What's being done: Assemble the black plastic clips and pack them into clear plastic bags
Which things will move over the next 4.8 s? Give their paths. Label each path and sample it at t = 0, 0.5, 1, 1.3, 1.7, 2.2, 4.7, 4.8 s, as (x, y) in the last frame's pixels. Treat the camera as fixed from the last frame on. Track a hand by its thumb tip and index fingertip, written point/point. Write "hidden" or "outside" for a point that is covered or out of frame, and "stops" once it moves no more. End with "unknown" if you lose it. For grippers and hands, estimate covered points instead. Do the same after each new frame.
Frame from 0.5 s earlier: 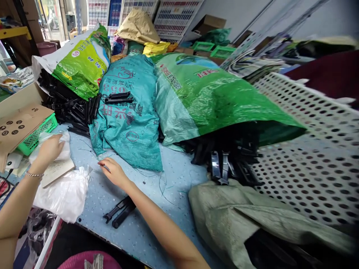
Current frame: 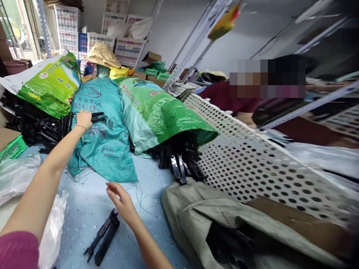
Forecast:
teal woven sack: (102, 129) (102, 129) (102, 129) (102, 129) (102, 129) (102, 129) (109, 116) (108, 118)
black plastic clip: (94, 117) (109, 199) (106, 218) (98, 204) (90, 202) (96, 233) stops
left hand: (92, 121)/(91, 115) (106, 190)/(110, 184) (111, 201)/(108, 205) (100, 188)/(103, 192) (92, 205)/(85, 189) (94, 181)/(93, 166) unknown
right hand: (109, 188)/(106, 184) (118, 173)/(113, 166) (117, 187)/(116, 189) (96, 222)/(99, 219) (108, 184)/(106, 185) unknown

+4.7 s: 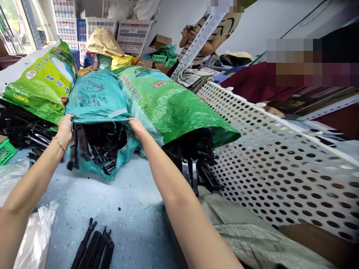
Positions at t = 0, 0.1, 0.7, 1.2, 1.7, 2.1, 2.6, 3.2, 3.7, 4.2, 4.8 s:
teal woven sack: (98, 116) (97, 118) (92, 123) (89, 126) (81, 153) stops
black plastic clip: hidden hidden (70, 187) (70, 187) (66, 194) (61, 258) (63, 246) (89, 263) stops
black plastic clip: hidden hidden (113, 168) (113, 168) (113, 168) (113, 168) (113, 168) (111, 173) (73, 236) (58, 226) (78, 245)
right hand: (121, 119)/(122, 122) (121, 122)/(121, 125) (126, 142)/(126, 143) (122, 161)/(121, 156) (69, 202)/(69, 213) (76, 239)/(82, 244) outside (102, 176)/(101, 171) (84, 216)/(87, 229) (66, 243)/(70, 247) (110, 183)/(104, 173)

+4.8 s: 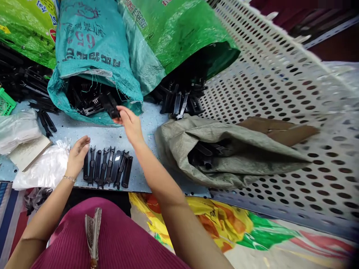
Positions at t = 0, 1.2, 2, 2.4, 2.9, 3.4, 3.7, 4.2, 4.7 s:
black plastic clip: (89, 164) (89, 164) (89, 164) (89, 164) (89, 164) (89, 164) (89, 164) (85, 152) (78, 155)
black plastic clip: (110, 105) (86, 149) (93, 191) (88, 162) (72, 167) (64, 168) (45, 193) (42, 202) hidden
clear plastic bag: hidden hidden hidden (52, 167) (51, 169) (60, 164) (47, 191) (41, 199) hidden
left hand: (88, 144)/(87, 136) (84, 140)/(90, 141) (90, 195)/(90, 179) (60, 169)/(58, 171) (45, 174)/(52, 169) (64, 195)/(74, 180) (36, 211)/(46, 195) (56, 198)/(53, 199) (61, 168)/(59, 171)
right hand: (119, 110)/(112, 107) (91, 169)/(94, 171) (101, 203)/(99, 187) (89, 179)/(85, 174) (71, 183)/(68, 180) (69, 187)/(69, 175) (69, 203)/(54, 195) (95, 150)/(90, 148) (80, 164)/(80, 162)

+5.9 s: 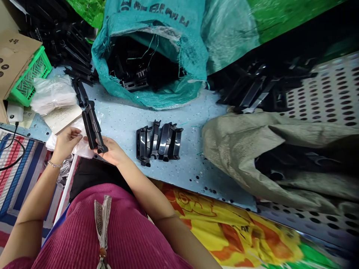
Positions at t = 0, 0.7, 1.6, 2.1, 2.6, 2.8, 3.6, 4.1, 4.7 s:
black plastic clip: (145, 145) (145, 145) (145, 145) (145, 145) (148, 147) (145, 145) (100, 128) (102, 130) (94, 141)
black plastic clip: (94, 129) (103, 128) (100, 145) hidden hidden hidden hidden hidden hidden
clear plastic bag: (77, 140) (80, 138) (96, 136) (79, 152) (67, 164) hidden hidden hidden hidden
clear plastic bag: hidden hidden hidden hidden hidden hidden (79, 141) (80, 139) (91, 137)
left hand: (80, 137)/(78, 134) (71, 138)/(77, 128) (102, 168)/(115, 156) unknown
right hand: (97, 139)/(95, 140) (101, 140)/(99, 142) (100, 154)/(101, 153) (127, 142)/(123, 139) (154, 136)/(138, 131) (148, 131)/(135, 131) (101, 136)/(98, 138) (101, 141)/(99, 145) (97, 147)/(98, 151)

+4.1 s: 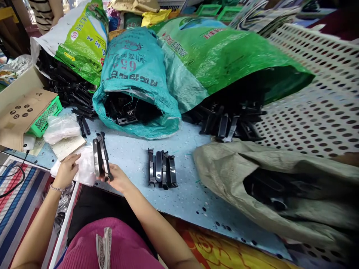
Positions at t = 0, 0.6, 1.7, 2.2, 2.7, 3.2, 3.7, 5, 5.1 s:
black plastic clip: (156, 167) (156, 167) (138, 169) (132, 171) (129, 163) (134, 160) (125, 156) (94, 158) (96, 158)
black plastic clip: (102, 157) (95, 166) hidden hidden hidden hidden hidden hidden hidden
clear plastic bag: (82, 165) (92, 163) hidden hidden hidden hidden hidden hidden hidden
clear plastic bag: hidden hidden hidden (84, 159) (87, 159) (84, 158) (84, 158) (78, 166) (80, 166)
left hand: (76, 165)/(81, 157) (93, 188)/(106, 177) unknown
right hand: (101, 167)/(99, 171) (97, 173)/(98, 177) (141, 154)/(139, 150) (139, 177)/(132, 169) (128, 176)/(125, 163) (123, 171)/(121, 165) (127, 169)/(122, 167) (96, 164)/(92, 164) (96, 164)/(94, 166)

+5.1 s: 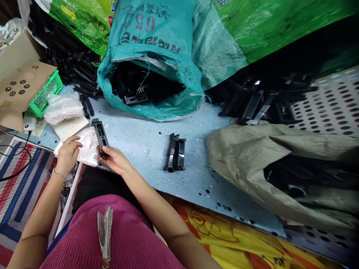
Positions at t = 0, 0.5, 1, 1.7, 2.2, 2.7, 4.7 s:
black plastic clip: (176, 152) (176, 152) (176, 152) (175, 150) (157, 147) (108, 135) hidden
black plastic clip: (101, 137) (99, 153) (104, 146) (53, 197) hidden hidden hidden
clear plastic bag: (83, 146) (87, 144) (101, 143) (53, 200) hidden hidden hidden
clear plastic bag: hidden hidden hidden (82, 142) (82, 142) (85, 144) (71, 170)
left hand: (80, 146)/(83, 146) (81, 149)/(89, 137) (98, 169)/(111, 162) (60, 194)/(59, 195) (89, 163)/(88, 166) (87, 142)/(79, 142) (82, 177)/(78, 181)
right hand: (100, 145)/(98, 147) (102, 165)/(104, 158) (104, 159)/(104, 157) (176, 156)/(180, 151) (158, 158)/(154, 154) (110, 147)/(106, 146) (92, 105)/(93, 108)

